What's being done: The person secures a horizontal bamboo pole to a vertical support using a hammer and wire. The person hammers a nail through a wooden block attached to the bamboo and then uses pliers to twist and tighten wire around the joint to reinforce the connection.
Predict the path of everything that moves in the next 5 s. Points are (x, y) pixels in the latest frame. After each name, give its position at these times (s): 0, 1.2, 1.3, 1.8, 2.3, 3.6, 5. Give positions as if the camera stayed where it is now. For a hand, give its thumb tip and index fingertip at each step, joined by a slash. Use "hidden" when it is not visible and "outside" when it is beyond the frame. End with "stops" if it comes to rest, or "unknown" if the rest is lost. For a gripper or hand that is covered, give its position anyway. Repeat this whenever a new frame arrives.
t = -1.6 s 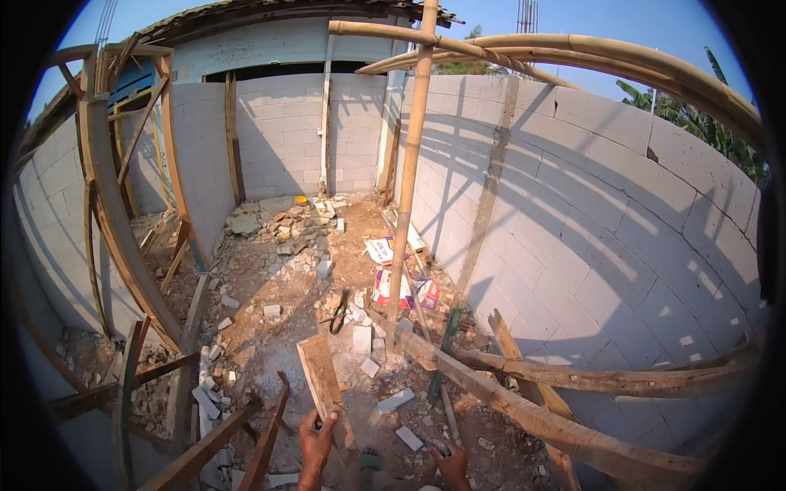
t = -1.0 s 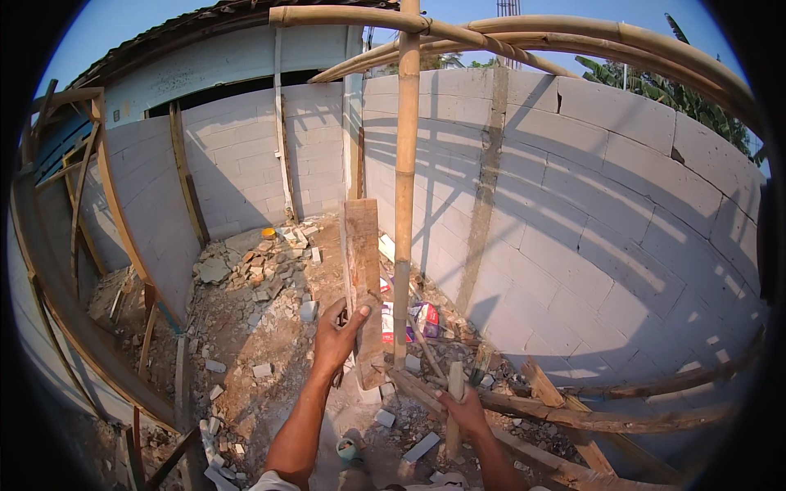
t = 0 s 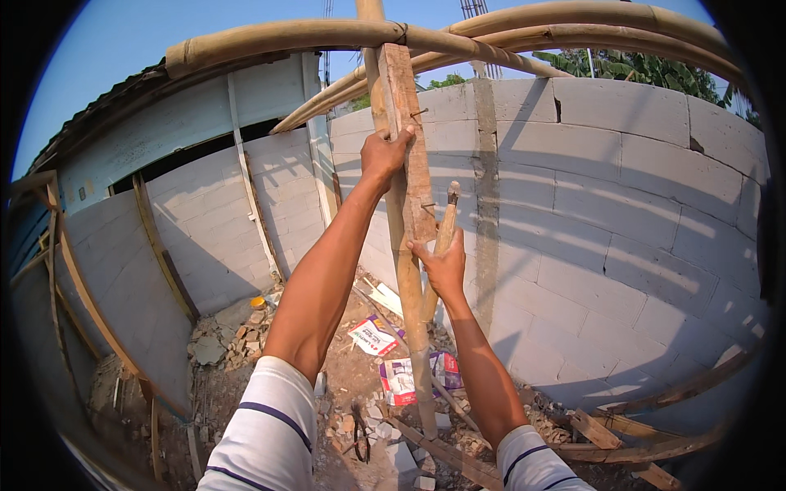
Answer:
short wooden block: (409, 147) (395, 137) (394, 138) (395, 144) (392, 138) stops
claw hammer with wooden handle: (443, 243) (432, 233) (430, 232) (434, 231) (433, 230) (389, 306) (417, 296)
left hand: (412, 128)/(399, 140) (422, 176)/(399, 159) (417, 174)/(399, 166) (417, 173)/(401, 167) (421, 172)/(399, 161) (420, 168)/(398, 165) (413, 169)/(393, 163)
right hand: (413, 241)/(439, 229) (398, 234)/(433, 222) (397, 231)/(430, 220) (399, 232)/(434, 221) (398, 231)/(430, 223) (412, 272)/(406, 276) (430, 295)/(414, 297)

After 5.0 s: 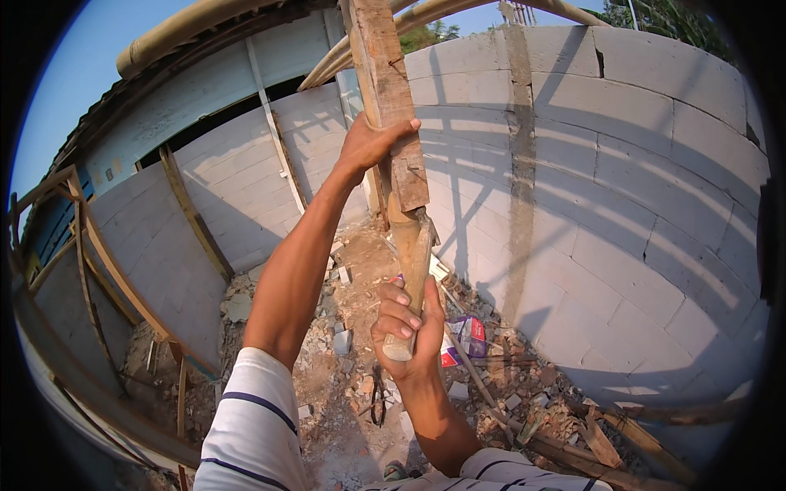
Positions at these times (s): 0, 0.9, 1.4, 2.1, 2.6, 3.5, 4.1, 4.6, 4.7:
claw hammer with wooden handle: (411, 280) (423, 292) (416, 291) (461, 114) (462, 120) (497, 91) (508, 97) (459, 124) (483, 88)
right hand: (431, 278)/(404, 283) (440, 294)/(413, 300) (429, 299)/(399, 314) (456, 163)/(475, 150) (474, 163)/(487, 162) (479, 143)/(495, 142) (476, 149)/(485, 145) (464, 159)/(482, 154) (474, 136)/(491, 140)

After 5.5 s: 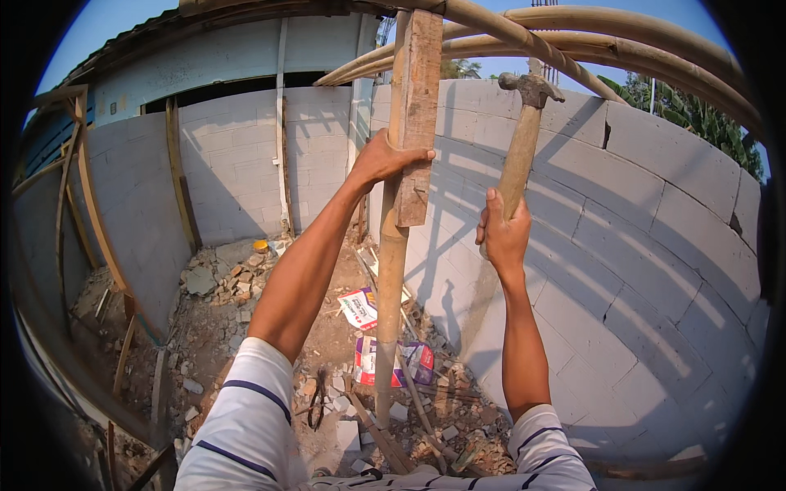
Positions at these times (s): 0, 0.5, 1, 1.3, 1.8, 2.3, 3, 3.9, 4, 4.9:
claw hammer with wooden handle: (521, 153) (457, 262) (549, 302) (574, 292) (470, 253) (480, 247) (442, 244) (438, 249) (437, 251) (414, 310)
left hand: (433, 158)/(412, 143) (436, 151)/(418, 134) (441, 149)/(427, 138) (430, 147)/(416, 133) (442, 150)/(428, 137) (429, 150)/(416, 138) (432, 144)/(418, 137) (436, 151)/(417, 142) (433, 151)/(414, 144) (368, 297)/(378, 295)
right hand: (484, 193)/(487, 202) (434, 294)/(446, 295) (468, 288)/(472, 284) (498, 286)/(498, 279) (445, 281)/(453, 287) (451, 281)/(458, 292) (432, 282)/(443, 289) (431, 286)/(438, 288) (426, 284)/(435, 288) (378, 335)/(383, 328)

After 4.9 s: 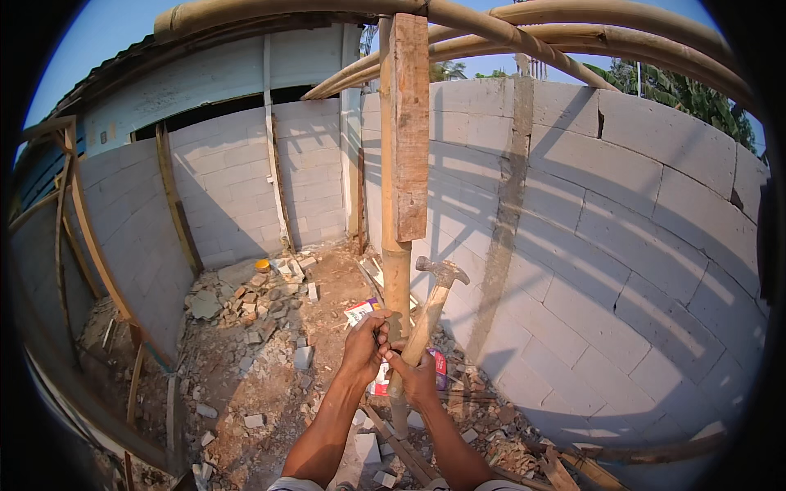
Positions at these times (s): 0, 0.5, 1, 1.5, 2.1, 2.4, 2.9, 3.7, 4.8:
claw hammer with wooden handle: (425, 324) (421, 340) (444, 332) (478, 292) (509, 111) (505, 67) (499, 71) (499, 75) (492, 79)
metal nail: (387, 349) (390, 368) (407, 354) hidden hidden hidden hidden hidden (425, 26)
left hand: (377, 315)/(388, 312) (382, 342)/(387, 339) (405, 347)/(408, 348) (416, 26)/(415, 18) (419, 19)/(429, 12) (416, 15)/(422, 14) (420, 16)/(426, 19) (409, 21)/(418, 20) (413, 36)/(410, 25)
right hand: (391, 352)/(395, 344) (392, 375)/(400, 368) (408, 360)/(414, 354) (448, 323)/(457, 316) (497, 150)/(510, 132) (490, 83)/(510, 57) (491, 89)/(506, 63) (494, 84)/(505, 67) (486, 102)/(496, 83)

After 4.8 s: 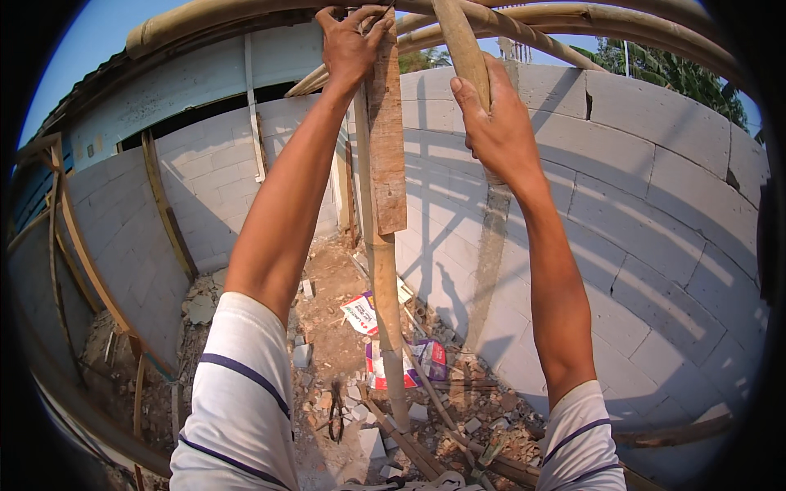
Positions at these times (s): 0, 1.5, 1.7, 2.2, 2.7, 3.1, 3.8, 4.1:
claw hammer with wooden handle: (467, 59) (500, 50) (470, 63) (466, 71) (479, 48) (473, 55) (424, 94) (432, 97)
left hand: (384, 22)/(380, 11) (385, 17)/(380, 14) (380, 19)/(374, 17) (401, 99)/(384, 100) (407, 106)/(388, 95) (405, 111)/(388, 97) (400, 131)/(395, 122) (395, 131)/(397, 116)
right hand: (461, 83)/(471, 64) (460, 73)/(483, 50) (453, 86)/(469, 68) (451, 98)/(469, 73) (463, 67)/(484, 54) (449, 87)/(472, 84) (412, 87)/(408, 102) (426, 79)/(410, 94)

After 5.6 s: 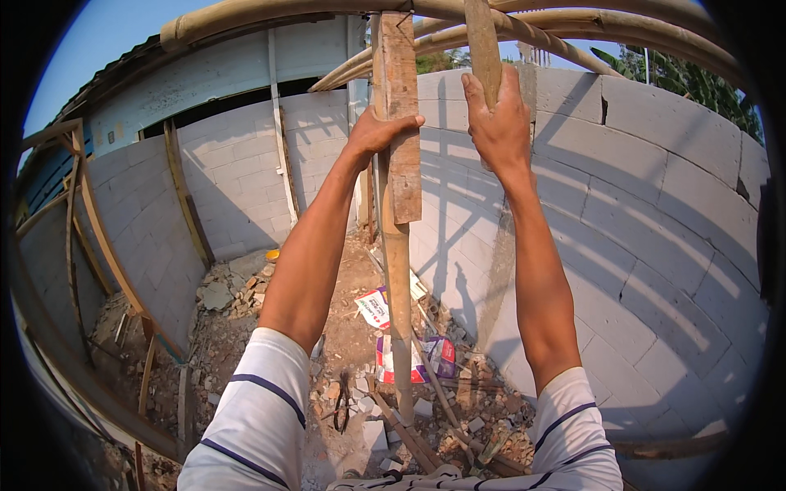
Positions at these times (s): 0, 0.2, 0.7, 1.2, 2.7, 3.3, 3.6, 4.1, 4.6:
claw hammer with wooden handle: (485, 59) (615, 71) (478, 59) (475, 66) (455, 78) (488, 66) (500, 64) (512, 60) (488, 63)
right hand: (471, 78)/(494, 74) (510, 64)/(527, 67) (463, 82)/(485, 83) (444, 91)/(462, 94) (443, 97)/(457, 106) (455, 102)/(470, 108) (477, 89)/(494, 97) (466, 91)/(482, 95) (488, 80)/(493, 90)

